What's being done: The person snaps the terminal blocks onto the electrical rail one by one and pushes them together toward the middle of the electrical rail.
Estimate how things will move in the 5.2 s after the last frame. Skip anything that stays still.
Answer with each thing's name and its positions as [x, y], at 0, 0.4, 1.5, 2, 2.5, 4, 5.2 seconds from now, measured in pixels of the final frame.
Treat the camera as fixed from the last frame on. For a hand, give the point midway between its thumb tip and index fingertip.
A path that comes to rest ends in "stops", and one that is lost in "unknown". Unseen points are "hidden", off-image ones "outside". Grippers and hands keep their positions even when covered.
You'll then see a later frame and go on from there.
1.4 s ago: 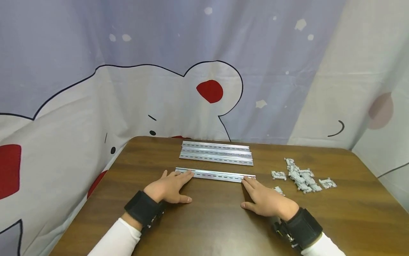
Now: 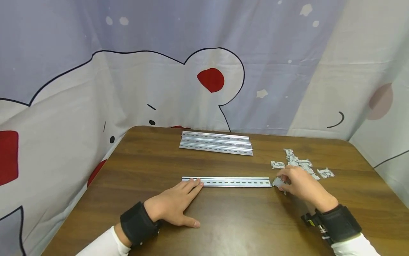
gray terminal block: [278, 183] [270, 179] [269, 180] [269, 180] [269, 180] [244, 180] [217, 179]
right hand: [274, 181] [268, 176] [271, 175] [270, 172] [266, 178] [242, 179] [217, 179]

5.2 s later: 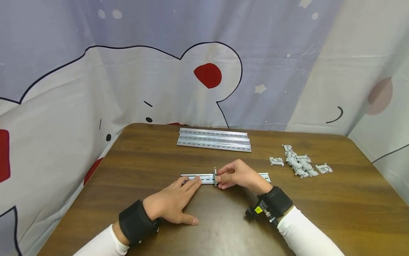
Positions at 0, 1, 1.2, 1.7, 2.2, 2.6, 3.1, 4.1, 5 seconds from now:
gray terminal block: [276, 161] [276, 161] [274, 161] [272, 161] [271, 170] [270, 175] [268, 178] [266, 177] [239, 176]
right hand: [215, 176] [272, 158] [270, 159] [270, 159] [267, 167] [266, 171] [266, 170] [265, 174] [238, 173]

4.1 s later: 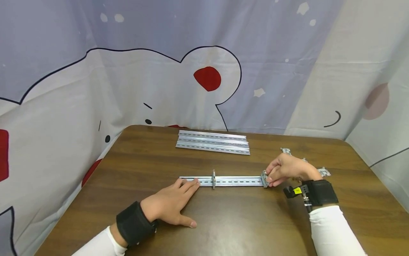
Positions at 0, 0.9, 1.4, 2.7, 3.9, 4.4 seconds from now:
gray terminal block: [264, 179] [238, 178] [223, 178] [215, 178] stops
right hand: [264, 177] [236, 176] [221, 175] [218, 174] [286, 159] [288, 164]

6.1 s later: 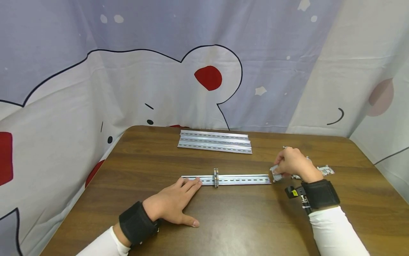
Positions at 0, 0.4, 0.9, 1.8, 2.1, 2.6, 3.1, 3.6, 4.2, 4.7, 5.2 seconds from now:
gray terminal block: [276, 173] [270, 177] [269, 179] [268, 178] [267, 179] [268, 181] [267, 178] [268, 178] [255, 179] [245, 178] [235, 178]
right hand: [271, 169] [266, 173] [266, 171] [265, 171] [264, 170] [261, 174] [265, 174] [266, 174] [253, 174] [244, 174] [234, 174]

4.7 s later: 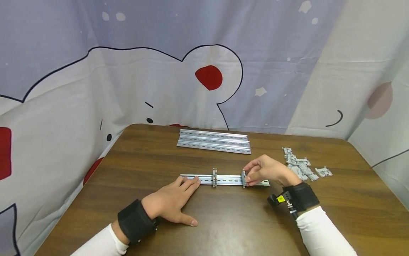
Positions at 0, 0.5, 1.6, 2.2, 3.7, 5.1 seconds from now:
slotted metal DIN rail: [225, 180] [225, 180] [225, 180] [225, 180] [185, 163] [178, 161]
gray terminal block: [213, 178] [213, 178] [213, 178] [213, 178] [177, 161] [168, 159]
gray terminal block: [216, 178] [216, 178] [216, 178] [216, 178] [179, 161] [170, 159]
gray terminal block: [243, 178] [234, 178] [219, 177] [219, 177] [182, 161] [172, 159]
left hand: [198, 199] [197, 199] [197, 199] [197, 199] [164, 171] [176, 139]
right hand: [242, 174] [233, 174] [217, 175] [217, 175] [213, 171] [246, 147]

